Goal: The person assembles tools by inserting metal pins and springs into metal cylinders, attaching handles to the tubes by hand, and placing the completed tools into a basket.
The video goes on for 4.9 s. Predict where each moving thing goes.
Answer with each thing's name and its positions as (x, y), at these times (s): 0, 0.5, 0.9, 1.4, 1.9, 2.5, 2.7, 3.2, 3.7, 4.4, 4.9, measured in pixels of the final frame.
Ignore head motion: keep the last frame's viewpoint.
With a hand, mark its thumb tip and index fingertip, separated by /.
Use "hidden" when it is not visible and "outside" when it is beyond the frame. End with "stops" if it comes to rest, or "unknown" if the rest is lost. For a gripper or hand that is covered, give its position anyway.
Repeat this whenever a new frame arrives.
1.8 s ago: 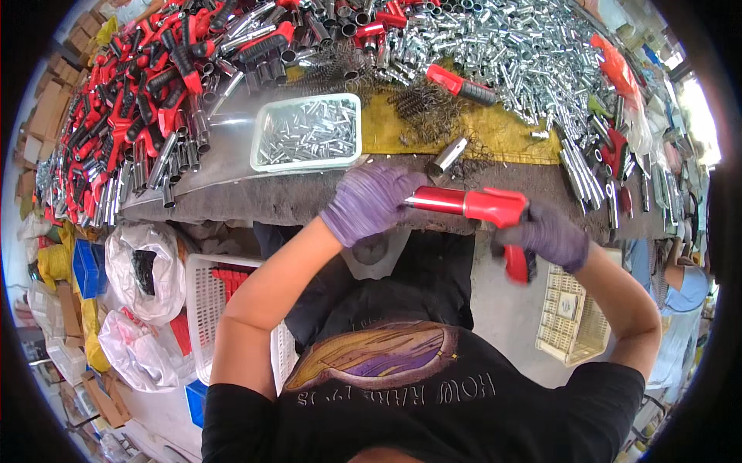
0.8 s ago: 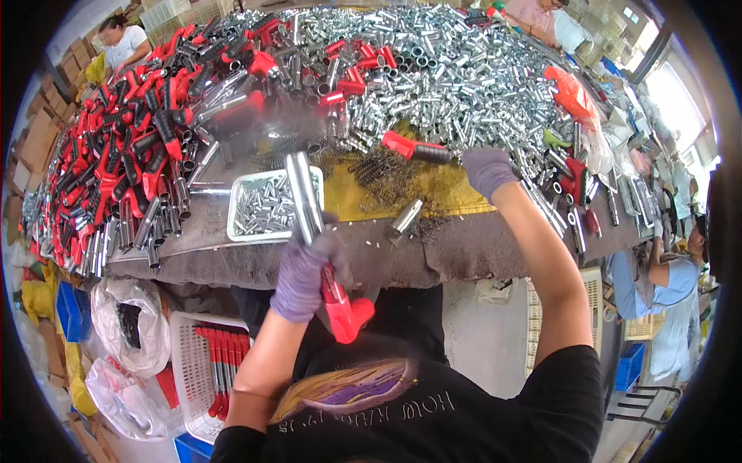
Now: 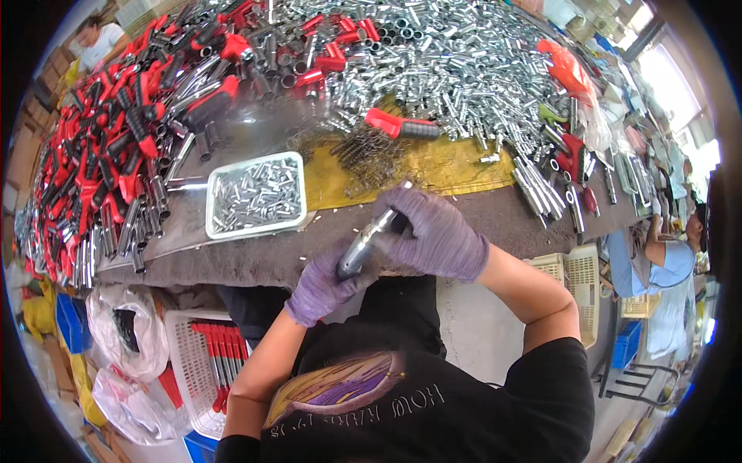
chrome tube tool with red pistol handle: (351, 264) (339, 262) (342, 269) (346, 252) (358, 259) (353, 266) (353, 268) (318, 312) (366, 304) (339, 295) hidden
small metal nozzle fitting: (386, 218) (350, 235) (353, 242) (381, 208) (379, 222) hidden hidden hidden hidden hidden hidden
short chrome cap sleeve: hidden hidden hidden (399, 188) (383, 223) (366, 253) (374, 254) (258, 300) hidden hidden hidden
left hand: (372, 279)/(363, 245) (360, 282)/(350, 259) (358, 289)/(349, 273) (368, 266)/(367, 239) (372, 276)/(373, 248) (374, 281)/(373, 251) (374, 282)/(374, 255) (296, 306)/(302, 288) (370, 299)/(377, 299) (335, 292)/(338, 290) (369, 310)/(368, 301)
right hand: (380, 239)/(382, 207) (500, 76)/(498, 70) (522, 73)/(522, 71) (402, 185)/(389, 158) (379, 242)/(361, 226) (383, 258)/(372, 227) (372, 265)/(367, 235) (392, 331)/(363, 285) (372, 320)/(365, 302) (347, 304)/(345, 287) (328, 300)/(325, 285)

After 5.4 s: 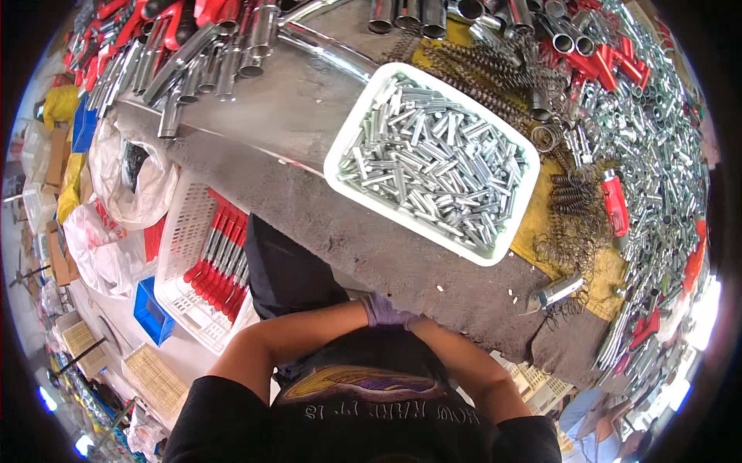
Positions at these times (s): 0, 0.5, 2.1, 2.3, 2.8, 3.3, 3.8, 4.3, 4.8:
chrome tube tool with red pistol handle: hidden hidden (404, 293) (283, 305) (213, 275) (268, 276) (250, 272) (221, 311) (221, 311)
short chrome cap sleeve: hidden hidden hidden (236, 258) (210, 230) (280, 253) hidden hidden hidden
slim steel cylinder: hidden hidden hidden hidden hidden hidden hidden (617, 313) (578, 314)
left hand: (416, 310)/(422, 300) (381, 321)/(388, 311) (335, 212)/(341, 214) (196, 228)/(205, 233) (218, 269)/(209, 258) (250, 290)/(245, 275) (233, 284)/(220, 273) (308, 291)/(316, 279) (545, 372)/(564, 311)
right hand: (374, 290)/(381, 273) (369, 301)/(376, 284) (444, 353)/(429, 337) (379, 316)/(358, 308) (311, 314)/(315, 288) (307, 319)/(309, 303) (381, 342)/(385, 326) (606, 323)/(615, 317) (619, 300)/(606, 287)

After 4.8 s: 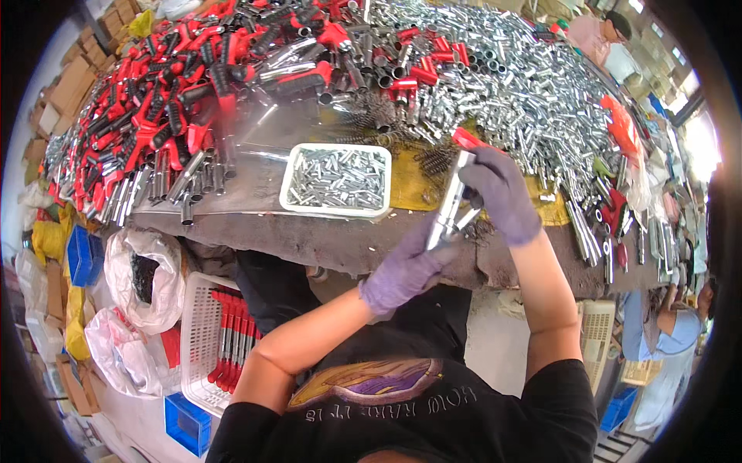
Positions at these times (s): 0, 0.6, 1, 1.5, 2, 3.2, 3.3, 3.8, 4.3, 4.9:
slim steel cylinder: (450, 200) (360, 226) (366, 225) (393, 209) (349, 202) (357, 226) (360, 229) (367, 264) (356, 304) (336, 296)
small metal plunger insert: hidden hidden (464, 96) (409, 174) (357, 177) hidden hidden hidden hidden hidden
wide chrome tube: hidden hidden hidden hidden hidden (427, 163) (418, 183) (404, 203) (374, 268) (351, 265)
left hand: (457, 245)/(453, 212) (367, 252)/(366, 255) (364, 246)/(374, 255) (390, 232)/(398, 233) (349, 223)/(352, 209) (345, 244)/(353, 237) (347, 249)/(356, 248) (354, 265)/(367, 273) (340, 276)/(378, 272) (341, 291)/(357, 281)
right hand: (460, 171)/(460, 176) (435, 96)/(436, 67) (467, 113)/(472, 103) (424, 144)/(427, 120) (370, 161)/(365, 151) (418, 164)/(430, 139) (410, 178)/(418, 155) (425, 170)/(420, 155) (370, 209)/(378, 216) (347, 225)/(357, 226)

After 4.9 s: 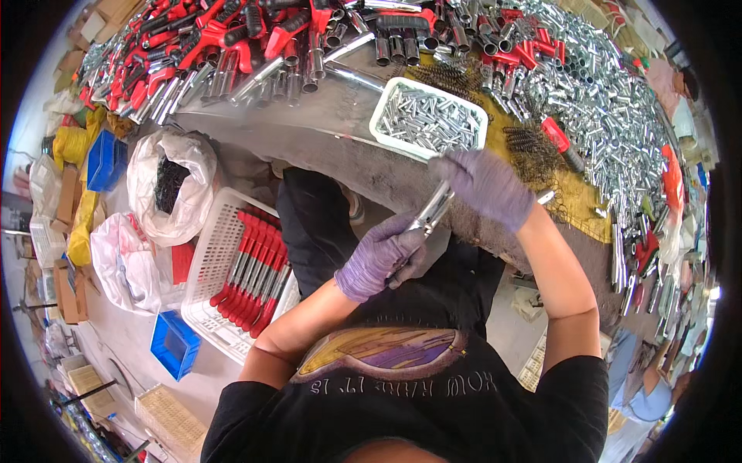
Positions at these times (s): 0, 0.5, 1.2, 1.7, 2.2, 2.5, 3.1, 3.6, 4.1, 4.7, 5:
slim steel cylinder: (409, 240) (379, 240) (385, 250) hidden hidden hidden hidden hidden hidden hidden hidden
wide chrome tube: (432, 211) (397, 197) (405, 197) (414, 214) (440, 253) (440, 246) (444, 204) (441, 205) (446, 206) (471, 243) (467, 228)
left hand: (421, 234)/(432, 229) (381, 219)/(396, 218) (393, 219)/(406, 220) (412, 237)/(406, 207) (411, 264)/(413, 240) (419, 255)/(420, 234) (423, 213)/(434, 189) (427, 209)/(439, 191) (421, 216)/(439, 195) (439, 252)/(448, 222) (450, 259)/(452, 227)
right hand: (440, 169)/(443, 173) (449, 144)/(441, 134) (416, 211)/(419, 198) (427, 215)/(426, 185) (461, 269)/(459, 233) (460, 267)/(460, 231) (451, 222)/(459, 194) (478, 173)/(467, 193) (456, 219)/(462, 193) (482, 264)/(490, 227) (489, 189)/(483, 170)

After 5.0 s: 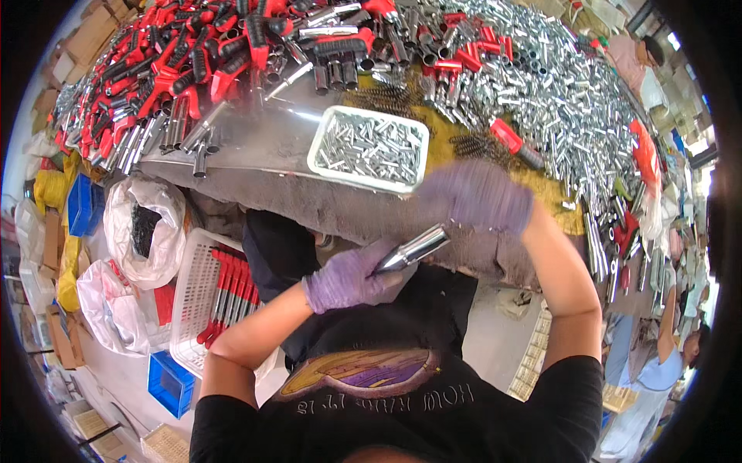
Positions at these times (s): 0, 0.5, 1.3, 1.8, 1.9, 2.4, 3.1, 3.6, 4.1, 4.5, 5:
wide chrome tube: (417, 249) (353, 262) (390, 256) (361, 282) (359, 283) (348, 274) (387, 255) (395, 256) (413, 199) (437, 188) (429, 190)
red metal sleeve: (470, 58) (440, 59) (405, 227) (365, 259) (364, 261) (352, 246) (398, 228) (398, 243) (425, 181) (417, 143) (376, 172)
dark coil spring: hidden hidden hidden hidden hidden hidden (445, 144) (420, 175) (439, 138) (427, 92) (381, 129)
left hand: (403, 283)/(404, 250) (351, 285)/(355, 265) (382, 277)/(391, 262) (369, 290)/(378, 246) (367, 283)/(375, 252) (350, 266)/(364, 246) (395, 252)/(408, 213) (394, 262)/(415, 231) (428, 208)/(424, 172) (429, 215)/(426, 180) (427, 208)/(425, 173)
right hand: (432, 208)/(426, 189) (447, 56)/(443, 59) (418, 216)/(413, 180) (464, 89)/(474, 87) (473, 92)/(476, 93) (512, 85)/(511, 71) (450, 126)/(428, 113) (420, 146)/(400, 131) (451, 99)/(440, 83) (435, 52)/(421, 44) (374, 88)/(364, 80)

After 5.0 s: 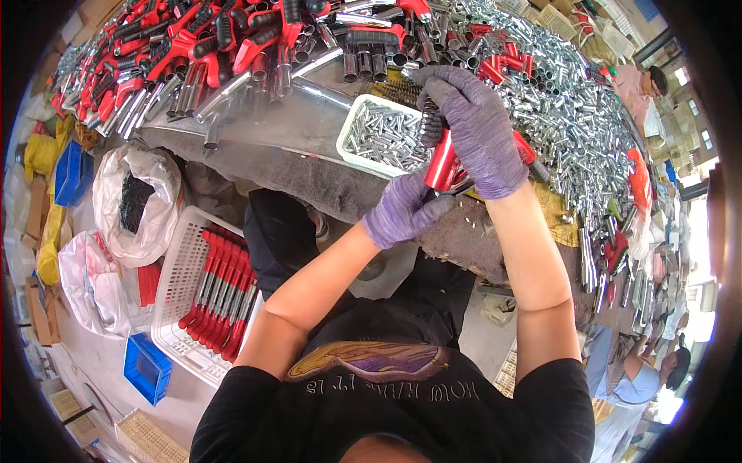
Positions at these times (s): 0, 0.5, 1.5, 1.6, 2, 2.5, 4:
wide chrome tube: (454, 188) (459, 180) (437, 191) (431, 192) (431, 200) (388, 188) (405, 187)
red metal sleeve: (444, 160) (502, 152) (467, 171) (462, 172) (464, 188) (419, 173) (441, 179)
dark coil spring: (430, 122) (514, 116) (501, 134) (516, 161) (491, 179) (456, 155) (464, 173)
red and black pistol handle: (376, 36) (376, 36) (376, 36) (376, 36) (376, 36) (376, 36) (533, 164)
left hand: (451, 205)/(451, 172) (461, 201)/(454, 169) (459, 208)/(454, 161) (454, 205)/(449, 161) (449, 219)/(451, 178) (415, 202)/(411, 159) (425, 208)/(429, 167)
right hand: (432, 82)/(419, 73) (531, 81)/(521, 68) (514, 112)/(507, 101) (537, 130)/(534, 118) (502, 177)/(502, 164) (374, 49)/(373, 41) (531, 194)/(526, 144)

